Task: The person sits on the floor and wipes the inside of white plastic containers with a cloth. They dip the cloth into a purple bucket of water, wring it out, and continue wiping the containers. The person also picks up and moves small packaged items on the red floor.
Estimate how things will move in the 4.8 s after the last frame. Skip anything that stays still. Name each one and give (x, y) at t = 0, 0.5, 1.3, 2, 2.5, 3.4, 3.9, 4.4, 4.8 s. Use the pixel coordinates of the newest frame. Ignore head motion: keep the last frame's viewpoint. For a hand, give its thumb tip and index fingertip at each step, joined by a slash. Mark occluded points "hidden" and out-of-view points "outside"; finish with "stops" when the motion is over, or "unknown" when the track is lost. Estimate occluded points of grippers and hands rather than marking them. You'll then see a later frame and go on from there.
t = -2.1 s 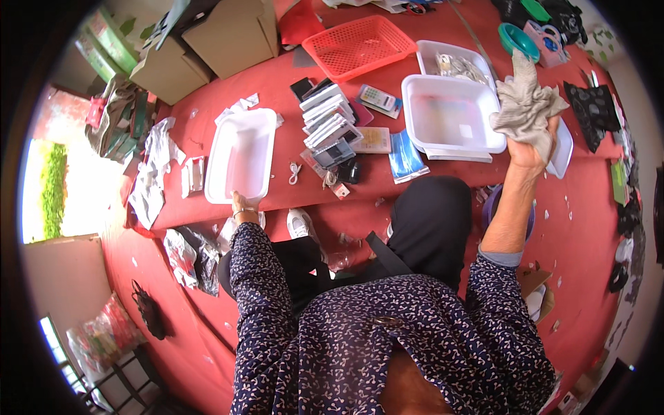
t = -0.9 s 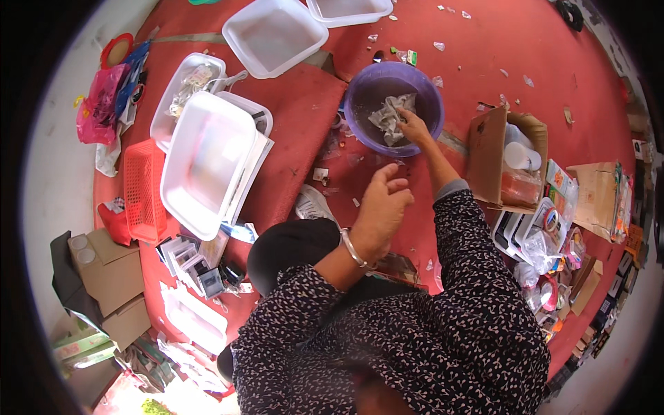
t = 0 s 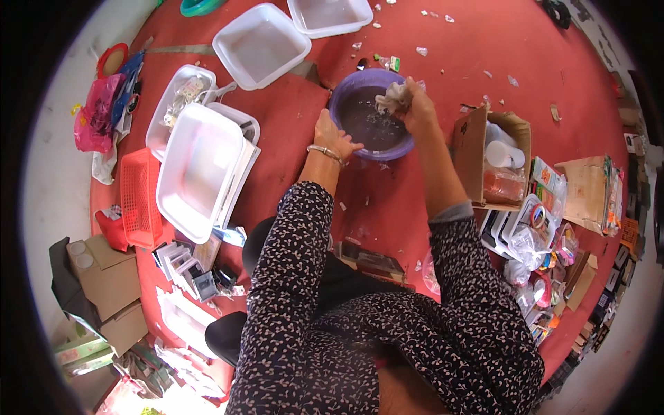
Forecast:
grey-beige wiping cloth: (393, 100) (387, 89) (361, 90) (379, 94) (378, 80) (350, 106) (346, 122) (388, 140) (373, 162)
purple water bucket: (373, 115) (373, 115) (373, 115) (373, 115) (373, 115) (370, 138) (373, 137) (367, 137) (367, 137)
left hand: (324, 109)/(338, 123) (383, 99)/(392, 95) (347, 80)/(374, 79) (378, 75)/(384, 76) (367, 68)/(374, 67) (355, 94)/(358, 84) (340, 99)/(347, 106) (403, 166)/(401, 150) (404, 174)/(391, 153)
right hand: (408, 80)/(402, 95) (392, 81)/(397, 84) (359, 91)/(360, 74) (376, 64)/(371, 54) (392, 114)/(391, 103) (351, 181)/(352, 185) (394, 132)/(394, 138) (392, 135)/(391, 140) (378, 158)/(380, 147)

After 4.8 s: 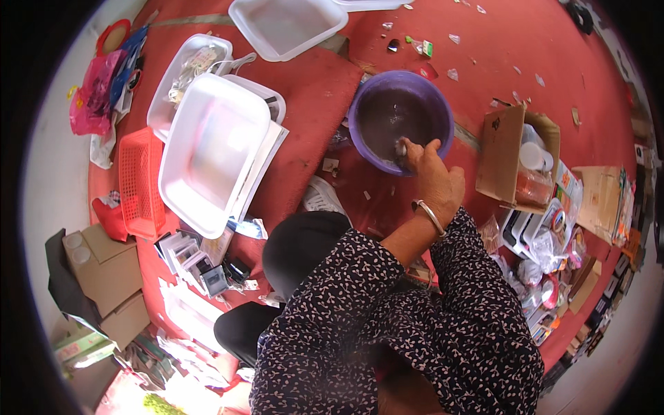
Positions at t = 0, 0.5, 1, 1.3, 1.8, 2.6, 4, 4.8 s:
grey-beige wiping cloth: (402, 148) (398, 141) (432, 122) (430, 121) (434, 125) (413, 122) (413, 92) (400, 103)
left hand: (449, 168)/(437, 144) (461, 158)/(451, 144) (467, 141)/(459, 140) (462, 134)/(457, 136) (455, 121)/(450, 130) (460, 160)/(448, 135) (464, 158)/(464, 139) (466, 157)/(466, 141)
right hand: (407, 145)/(409, 133) (402, 148)/(403, 132) (446, 155)/(449, 139) (449, 164)/(453, 148) (439, 147)/(446, 131) (418, 114)/(416, 119) (424, 100)/(424, 98) (405, 98)/(402, 99)

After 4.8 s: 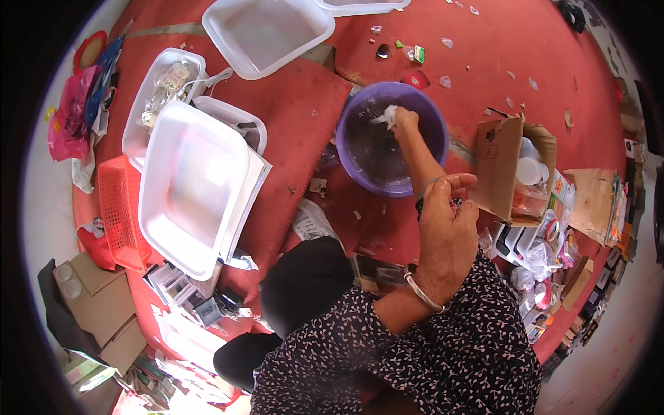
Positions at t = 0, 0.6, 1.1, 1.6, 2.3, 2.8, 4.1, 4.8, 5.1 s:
grey-beige wiping cloth: (386, 116) (356, 164) (345, 121) (403, 146) (372, 133) (400, 169) (406, 95) (362, 153) (393, 131)
left hand: (467, 201)/(468, 180) (456, 197)/(461, 175) (456, 192)/(458, 168) (471, 196)/(472, 179) (469, 194)/(471, 175) (467, 195)/(470, 181) (473, 193)/(474, 173) (459, 191)/(461, 174) (476, 197)/(480, 182)
right hand: (391, 110)/(388, 111) (362, 172)/(358, 165) (350, 114)/(348, 112) (405, 134)/(402, 132) (379, 151)/(366, 142) (408, 167)/(400, 161) (409, 86)/(408, 83) (357, 152)/(354, 148) (409, 122)/(401, 120)

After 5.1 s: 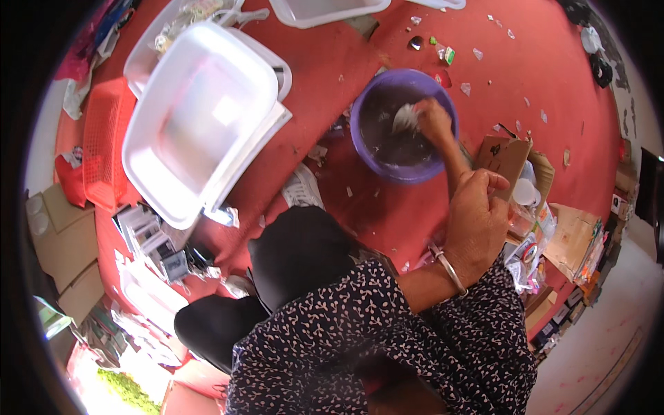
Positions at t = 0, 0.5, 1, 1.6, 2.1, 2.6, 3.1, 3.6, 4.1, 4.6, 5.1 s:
grey-beige wiping cloth: (406, 118) (432, 153) hidden hidden (426, 144) (406, 95) (399, 96) (413, 149) (387, 93) (368, 100) (406, 135)
right hand: (424, 114)/(417, 111) (436, 171)/(432, 165) (364, 144)/(365, 140) (366, 112)/(361, 111) (439, 134)/(436, 129) (412, 93)/(407, 89) (422, 101)/(422, 96) (383, 163)/(383, 158) (413, 84)/(413, 82) (373, 101)/(373, 94) (426, 129)/(423, 120)

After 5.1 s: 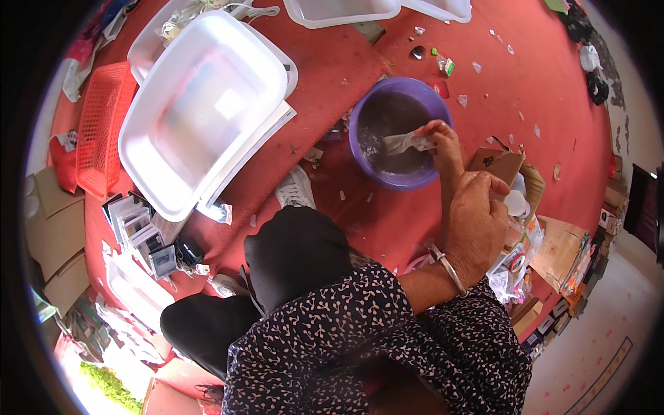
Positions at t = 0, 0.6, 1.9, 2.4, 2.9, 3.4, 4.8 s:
grey-beige wiping cloth: (408, 142) (405, 124) (416, 135) (410, 134) (397, 139) (438, 140) hidden
left hand: (492, 200)/(498, 191) (489, 197)/(493, 188) (501, 175)/(503, 174) (492, 187)/(494, 183) (486, 185)/(488, 180) (483, 173)/(481, 171) (485, 123)/(481, 135)
right hand: (427, 138)/(426, 129) (408, 139)/(417, 128) (418, 119)/(419, 120) (414, 125)/(416, 122) (396, 141)/(398, 137) (453, 128)/(446, 121) (499, 129)/(492, 105)

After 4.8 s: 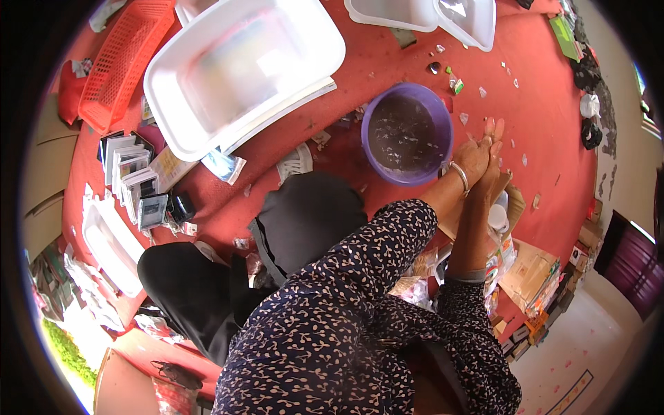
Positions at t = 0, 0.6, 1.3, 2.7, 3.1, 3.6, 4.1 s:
left hand: (488, 134)/(481, 145) (460, 128)/(466, 141) (449, 108)/(463, 125) (444, 148)/(443, 142) (451, 155)/(450, 151) (446, 150)/(446, 140) (448, 112)/(458, 122)
right hand: (499, 140)/(496, 120) (477, 133)/(457, 124) (463, 128)/(456, 119) (457, 127)/(450, 132) (442, 129)/(441, 132) (437, 124)/(437, 128) (449, 116)/(444, 118)

